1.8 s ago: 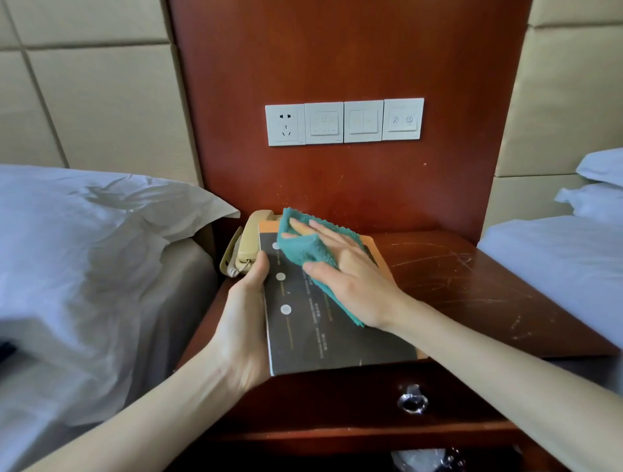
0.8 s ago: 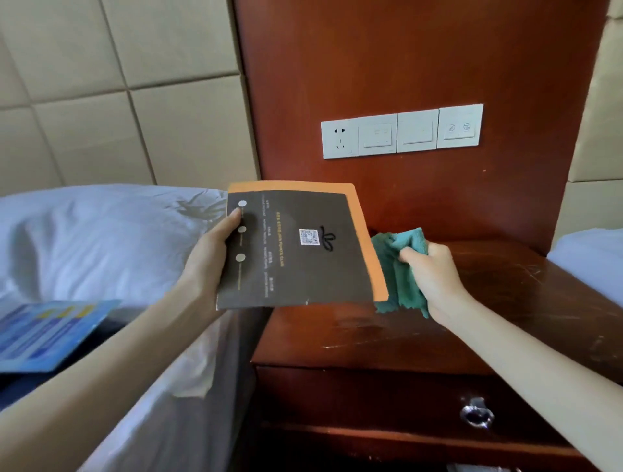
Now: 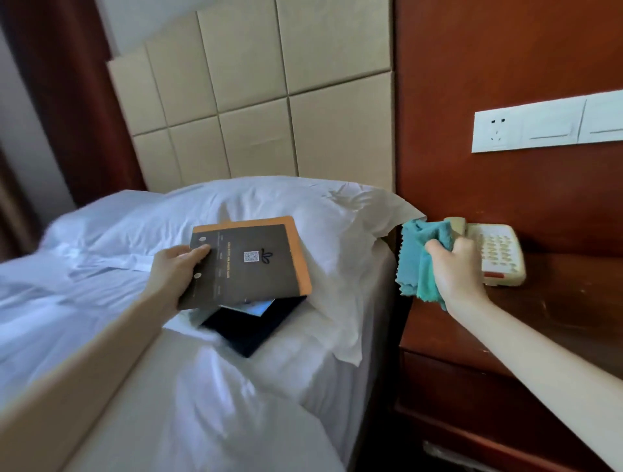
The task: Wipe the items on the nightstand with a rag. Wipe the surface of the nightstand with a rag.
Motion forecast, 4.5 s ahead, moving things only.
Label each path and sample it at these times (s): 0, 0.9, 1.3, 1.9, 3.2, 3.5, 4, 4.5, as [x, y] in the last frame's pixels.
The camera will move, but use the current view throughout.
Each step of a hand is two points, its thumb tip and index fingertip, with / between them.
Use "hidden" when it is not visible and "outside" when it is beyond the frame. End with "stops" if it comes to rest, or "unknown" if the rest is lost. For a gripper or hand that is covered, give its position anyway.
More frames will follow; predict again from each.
dark gray booklet with orange border: [246, 262] [263, 274] [263, 274] hidden hidden hidden hidden hidden
teal cleaning rag: [423, 259] [430, 270] [552, 280] outside outside outside outside outside
left hand: [207, 245]/[207, 258] [271, 247]/[275, 237] [425, 278]/[431, 270] outside outside outside stops
right hand: [429, 239]/[426, 243] [434, 251]/[431, 257] [561, 254]/[549, 250] outside outside outside outside outside

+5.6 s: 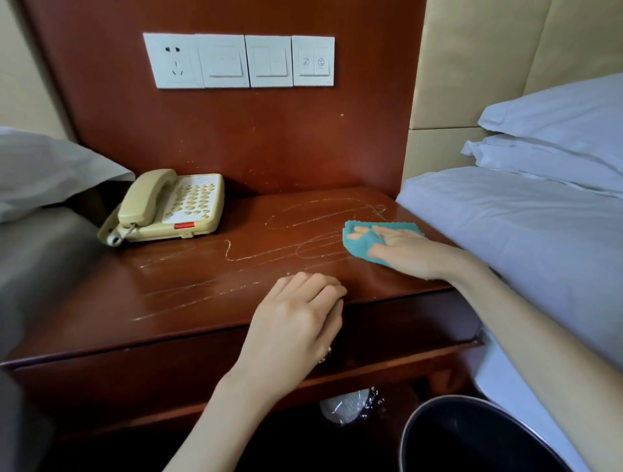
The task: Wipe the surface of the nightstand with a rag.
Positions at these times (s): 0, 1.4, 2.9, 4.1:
teal cleaning rag: [373, 240] [324, 275] [280, 251] [250, 252]
left hand: [338, 300]/[341, 294] [267, 327]/[288, 301] [218, 336]/[240, 311] [215, 337]/[239, 319]
right hand: [367, 245]/[355, 225] [317, 288]/[298, 256] [272, 262]/[264, 240] [242, 263]/[233, 243]

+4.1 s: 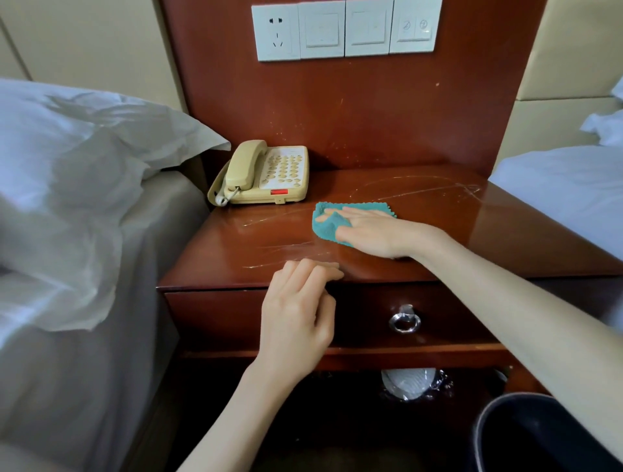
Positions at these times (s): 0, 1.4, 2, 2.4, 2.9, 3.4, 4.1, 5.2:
teal cleaning rag: [341, 221] [298, 243] [293, 217] [275, 243] [243, 217] [205, 239] [340, 259] [532, 255]
left hand: [319, 291]/[338, 278] [190, 254]/[206, 235] [188, 255]/[205, 236] [187, 255]/[204, 235] [159, 238]/[178, 213] [133, 236]/[164, 218] [226, 253]/[234, 238] [362, 243]/[368, 222]
right hand: [335, 230]/[323, 212] [291, 257]/[274, 229] [284, 227]/[283, 206] [272, 260]/[253, 237] [229, 227]/[233, 208] [190, 255]/[182, 232] [330, 290]/[307, 246] [524, 287]/[505, 246]

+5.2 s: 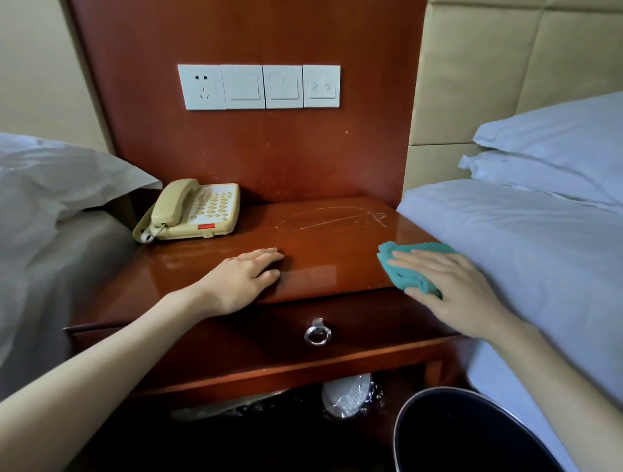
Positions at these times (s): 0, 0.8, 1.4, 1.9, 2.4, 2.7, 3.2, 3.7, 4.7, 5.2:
teal cleaning rag: [411, 267] [208, 290] [97, 315] [235, 292] [368, 263] [396, 253] [386, 227] [377, 224] [339, 223] [364, 212]
left hand: [279, 268]/[286, 249] [147, 264]/[160, 256] [99, 249]/[119, 244] [162, 262]/[173, 256] [266, 261]/[274, 249] [298, 262]/[309, 249] [304, 268]/[319, 252] stops
right hand: [408, 293]/[392, 261] [199, 323]/[175, 284] [98, 331]/[53, 325] [240, 330]/[215, 283] [367, 289]/[351, 252] [385, 262]/[376, 240] [377, 231]/[384, 220] [366, 230]/[374, 229] [330, 229]/[334, 222] [353, 217]/[365, 211]

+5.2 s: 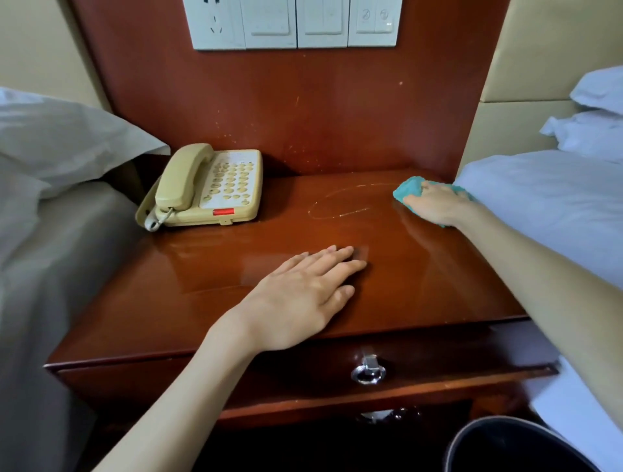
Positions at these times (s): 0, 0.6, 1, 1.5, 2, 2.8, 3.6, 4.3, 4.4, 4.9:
teal cleaning rag: [417, 192] [427, 192] [381, 206] [403, 207] [401, 206] [367, 203] [400, 207] [407, 182] [399, 184] [411, 179]
right hand: [403, 199]/[415, 190] [417, 197]/[433, 182] [367, 218]/[371, 197] [386, 215]/[406, 199] [384, 213]/[404, 196] [356, 214]/[353, 196] [393, 216]/[390, 196] [397, 186]/[407, 172] [391, 190]/[396, 175] [401, 183]/[416, 170]

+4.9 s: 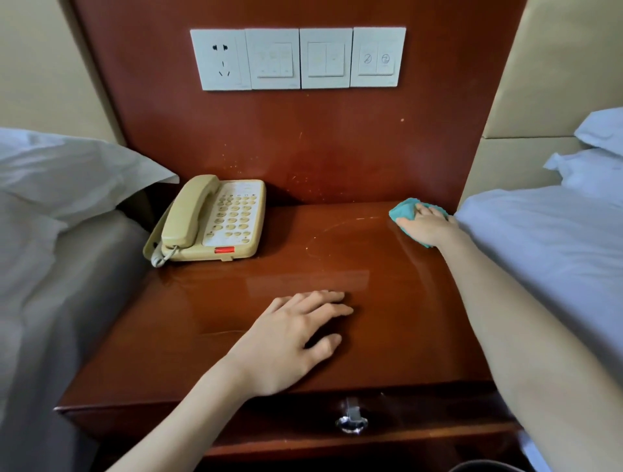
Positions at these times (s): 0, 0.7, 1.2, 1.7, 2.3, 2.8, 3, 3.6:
teal cleaning rag: [411, 212] [399, 206] [347, 208] [342, 223] [316, 272] [292, 228] [292, 215] [286, 227]
left hand: [343, 336]/[359, 307] [342, 334]/[356, 305] [341, 334]/[356, 306] [334, 330]/[350, 307] [250, 292]/[271, 287] [220, 302]/[242, 283] stops
right hand: [400, 217]/[416, 203] [387, 211]/[400, 200] [335, 215]/[346, 199] [336, 233]/[340, 216] [307, 293]/[294, 263] [279, 240]/[283, 224] [281, 224]/[286, 211] [274, 239]/[275, 221]

